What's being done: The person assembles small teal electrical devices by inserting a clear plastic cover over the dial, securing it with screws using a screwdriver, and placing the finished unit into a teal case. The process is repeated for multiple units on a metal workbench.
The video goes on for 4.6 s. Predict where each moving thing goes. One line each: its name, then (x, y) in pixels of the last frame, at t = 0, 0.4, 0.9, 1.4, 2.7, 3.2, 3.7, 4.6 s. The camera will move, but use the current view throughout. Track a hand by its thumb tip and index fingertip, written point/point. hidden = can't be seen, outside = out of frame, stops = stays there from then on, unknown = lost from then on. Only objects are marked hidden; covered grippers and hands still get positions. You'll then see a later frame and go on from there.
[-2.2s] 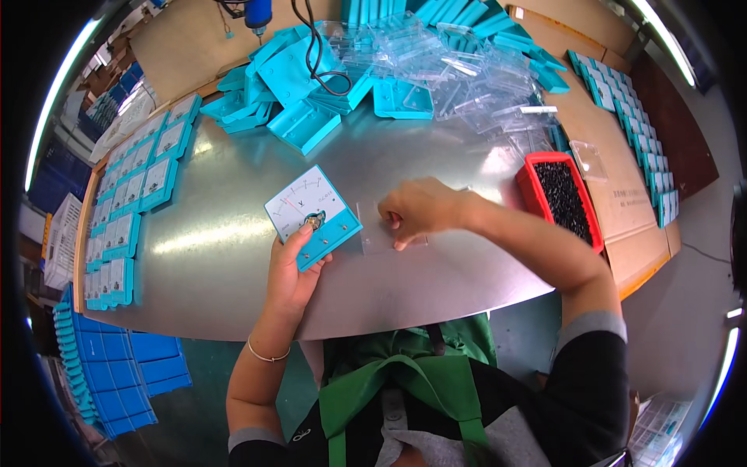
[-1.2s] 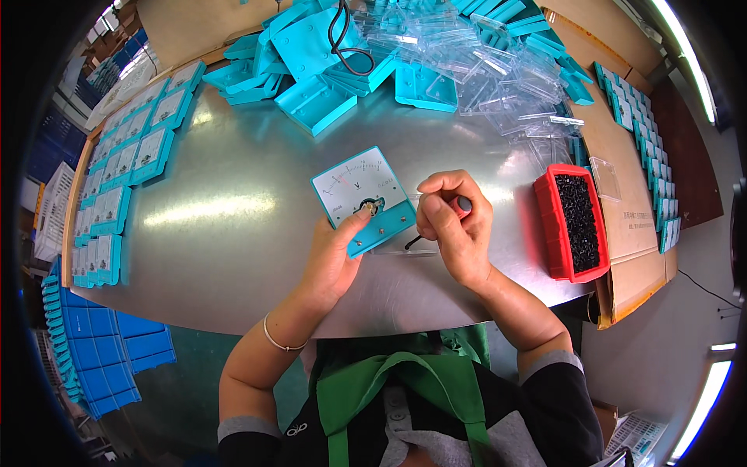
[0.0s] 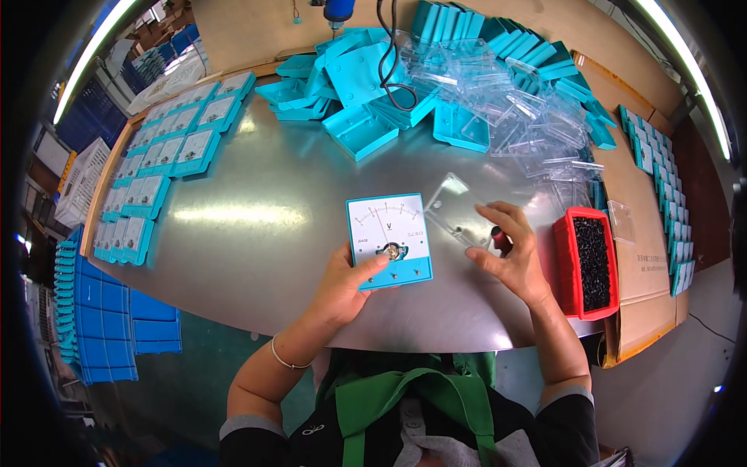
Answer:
teal voltmeter with white dial: (389, 241) (407, 256) (410, 262) (418, 268) (418, 227) (375, 234) (376, 252) (380, 267)
clear plastic cover: (460, 212) (407, 239) (413, 245) (421, 254) (410, 223) (341, 218) (347, 232) (360, 261)
red-handled screwdriver: (501, 239) (459, 254) (463, 258) (465, 273) (464, 260) (451, 152) (519, 249) (454, 309)
teal plastic case: (461, 126) (461, 126) (461, 126) (461, 126) (461, 126) (468, 124) (460, 214) (424, 259)
left hand: (380, 252)/(387, 235) (360, 239)/(400, 242) (362, 244)/(406, 250) (377, 253)/(416, 256) (405, 262)/(373, 199) (344, 224)/(366, 188) (340, 238)/(374, 196) (382, 271)/(368, 212)
right hand: (470, 254)/(481, 210) (430, 282)/(427, 236) (435, 283)/(433, 239) (439, 298)/(434, 254) (435, 273)/(447, 257) (444, 148)/(452, 135) (495, 233)/(498, 245) (437, 278)/(422, 231)

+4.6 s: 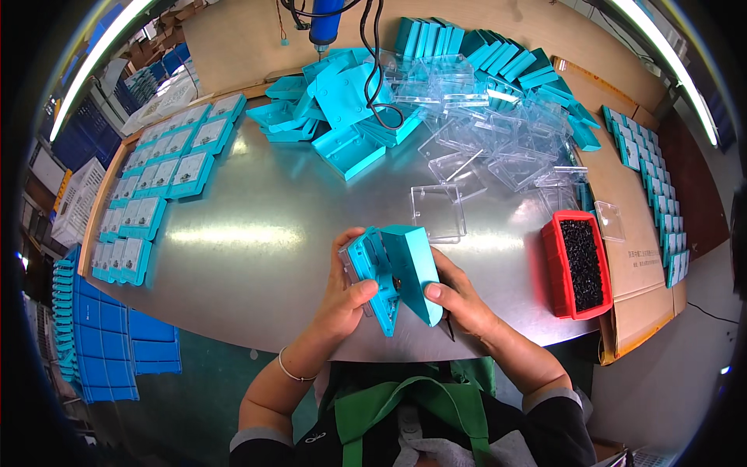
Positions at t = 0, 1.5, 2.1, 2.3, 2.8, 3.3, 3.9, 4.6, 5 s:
teal voltmeter with white dial: (373, 280) (369, 278) (359, 279) (352, 287) (318, 262) (278, 271) (178, 209) stops
clear plastic cover: (354, 276) (358, 283) (356, 287) (348, 296) (315, 266) (278, 259) (177, 205) hidden hidden
red-handled screwdriver: (447, 318) (442, 300) (421, 288) (420, 291) (385, 254) (380, 260) (579, 239) hidden hidden
teal plastic case: (414, 271) (382, 266) (361, 267) (351, 275) (315, 246) (299, 269) (191, 216) hidden hidden
left hand: (375, 284)/(360, 228) (400, 312)/(355, 248) (375, 300)/(328, 240) (345, 294)/(337, 248) (351, 311)/(349, 291) (308, 309)/(304, 270) (172, 247)/(172, 210) (358, 316)/(364, 290) (361, 313)/(370, 284)
right hand: (428, 288)/(413, 244) (409, 326)/(424, 257) (389, 307)/(407, 264) (390, 314)/(402, 276) (358, 276)/(364, 249) (357, 270)/(369, 261) (566, 237)/(571, 226) (650, 238)/(667, 236) (649, 215)/(664, 233)

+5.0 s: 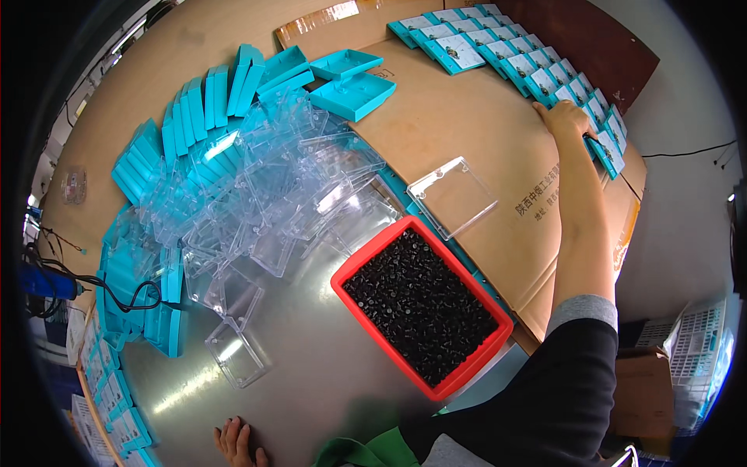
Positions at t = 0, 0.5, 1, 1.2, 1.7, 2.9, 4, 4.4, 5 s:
red-handled screwdriver: hidden hidden hidden (583, 189) (234, 429) (239, 423) (265, 366) (270, 394) (244, 349)
teal voltmeter with white dial: (605, 152) (593, 167) (545, 153) (555, 145) (231, 431) (245, 426) (201, 425) (212, 427) (230, 427)
teal voltmeter with white dial: (543, 88) (498, 128) (405, 265) stops
teal voltmeter with white dial: hidden (531, 126) (447, 156) stops
teal voltmeter with white dial: hidden (558, 140) (499, 160) stops
clear plastic cover: (238, 353) (238, 353) (238, 353) (238, 353) (238, 353) (238, 353) (238, 353) (236, 377) (279, 387)
clear plastic cover: hidden hidden hidden hidden hidden hidden (202, 312) (202, 312) (226, 297)
left hand: (257, 448)/(245, 426) (261, 445)/(247, 421) (261, 444)/(245, 426) (258, 451)/(244, 437) (235, 434)/(244, 413) (262, 439)/(251, 418) (215, 429)/(213, 409) (223, 431)/(218, 410) (231, 434)/(229, 404)
right hand: (535, 104)/(569, 110) (535, 158)/(547, 129) (561, 191)/(560, 188) (561, 179)/(577, 192) (237, 439)/(227, 432) (213, 400)/(217, 393) (267, 363)/(239, 352) (266, 401)/(257, 389) (247, 348)/(236, 341)

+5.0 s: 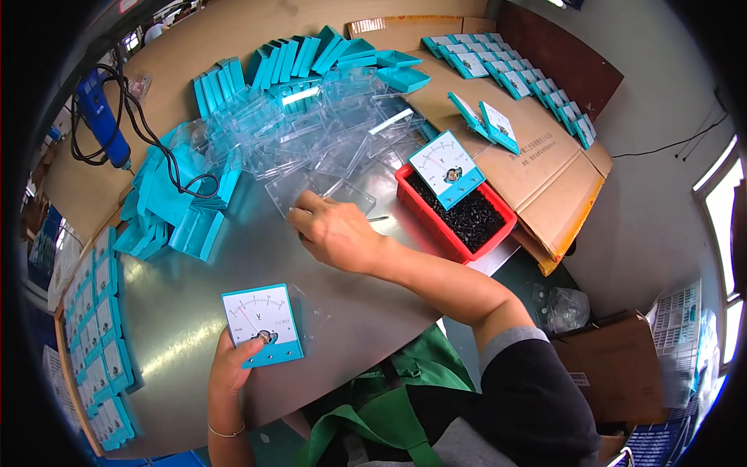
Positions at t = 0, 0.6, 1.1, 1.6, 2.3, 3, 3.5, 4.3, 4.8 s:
red-handled screwdriver: (306, 233) (321, 278) (336, 315) (331, 324) (297, 292) (293, 306) (295, 278) (317, 292) (334, 306)
teal voltmeter with white dial: (263, 326) (250, 297) (253, 300) (252, 302) (240, 305) (244, 305) (235, 307) (282, 318) (281, 328)
clear plastic cover: (313, 313) (313, 313) (313, 313) (313, 313) (313, 313) (313, 313) (313, 313) (285, 297) (293, 309)
small black screw: hidden hidden (309, 328) (307, 332) (283, 334) (281, 331) (281, 332) (270, 326) (279, 345)
left hand: (257, 342)/(257, 314) (244, 312)/(248, 287) (246, 311)/(252, 294) (244, 312)/(254, 296) (245, 311)/(245, 295) (249, 312)/(248, 297) (240, 319)/(238, 306) (238, 327)/(272, 310) (282, 349)/(285, 325)
right hand: (308, 234)/(301, 224) (475, 212)/(475, 206) (328, 324)/(320, 318) (324, 328)/(319, 326) (269, 293)/(263, 278) (278, 312)/(269, 310) (277, 298)/(265, 284) (313, 328)/(285, 295) (321, 325)/(302, 295)

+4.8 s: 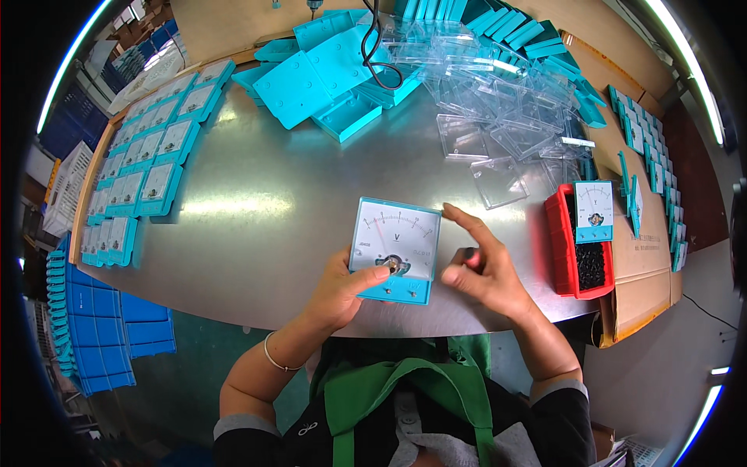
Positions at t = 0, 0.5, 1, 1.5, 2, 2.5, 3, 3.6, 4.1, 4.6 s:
red-handled screwdriver: (465, 262) (481, 278) (466, 241) (461, 248) (466, 254) (447, 325) (438, 327) (453, 271) (340, 201) (350, 131)
teal voltmeter with white dial: (394, 251) (405, 250) (408, 253) (408, 255) (406, 255) (421, 258) (421, 261) (382, 238) (310, 213) (300, 213)
clear plastic cover: (397, 238) (404, 237) (406, 241) (407, 243) (406, 243) (423, 243) (423, 245) (384, 223) (290, 208) (274, 203)
teal plastic case: (291, 91) (291, 91) (291, 91) (291, 91) (291, 91) (291, 91) (291, 91) (291, 91) (291, 91) (313, 152)
small black screw: (392, 267) (408, 266) (408, 265) (408, 265) (408, 269) (419, 277) (415, 281) (378, 258) hidden hidden
left hand: (387, 273)/(396, 250) (397, 267)/(402, 243) (396, 262)/(400, 242) (398, 262)/(403, 244) (394, 264)/(396, 243) (398, 273)/(411, 243) (396, 273)/(414, 248) (363, 256)/(376, 228) (310, 206)/(286, 168) (279, 203)/(283, 169)
right hand: (440, 271)/(438, 233) (461, 259)/(452, 235) (462, 216)/(452, 205) (454, 221)/(447, 213) (481, 218)/(475, 200) (426, 282)/(421, 278) (423, 295)/(421, 280) (422, 254)/(411, 248) (323, 207)/(309, 168) (339, 161)/(329, 129)

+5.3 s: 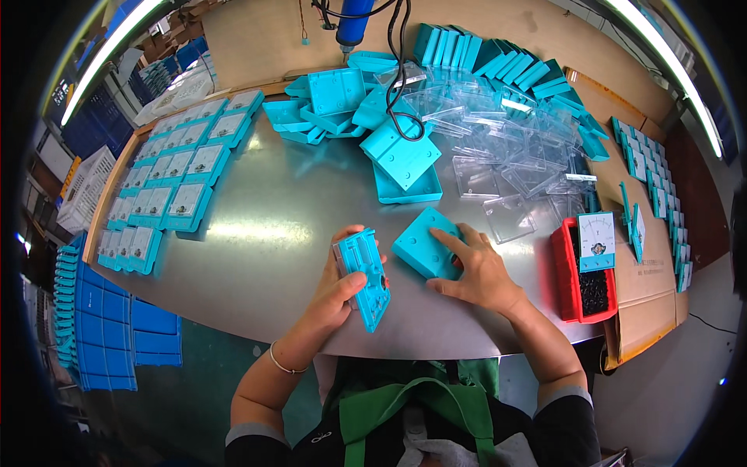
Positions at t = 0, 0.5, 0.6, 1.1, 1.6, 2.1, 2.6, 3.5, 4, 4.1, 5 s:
red-handled screwdriver: (458, 263) (448, 317) (429, 288) (430, 306) (449, 260) (422, 262) (567, 233) (469, 263) (468, 258) (470, 261) (506, 254)
teal voltmeter with white dial: (364, 279) (362, 278) (364, 275) (361, 288) (365, 267) (179, 278) (175, 246) (159, 245) stops
teal voltmeter with white dial: (596, 242) (596, 242) (596, 242) (596, 242) (596, 242) (596, 242) (600, 235) (443, 250) (417, 280) (421, 281) (412, 249)
clear plastic cover: (342, 269) (344, 267) (349, 268) (353, 295) (364, 255) (176, 269) (174, 239) (159, 240) stops
teal plastic case: (428, 245) (408, 266) (397, 269) (396, 271) (410, 276) (200, 277) (186, 252) hidden hidden hidden hidden
left hand: (363, 277)/(359, 227) (389, 285)/(369, 229) (400, 295)/(367, 227) (415, 327)/(369, 242) (408, 294)/(403, 244) (205, 295)/(188, 267) (185, 261)/(168, 230) (428, 263)/(450, 244) (415, 288)/(421, 278) (416, 290)/(422, 279) (411, 263)/(412, 246)
right hand: (432, 288)/(437, 230) (421, 303)/(409, 245) (408, 315)/(404, 244) (406, 337)/(396, 253) (412, 255)/(415, 254) (403, 272)/(401, 259) (554, 238)/(564, 224) (449, 281)/(472, 215) (481, 239)/(472, 232) (482, 245)/(474, 238) (484, 243)/(489, 233)

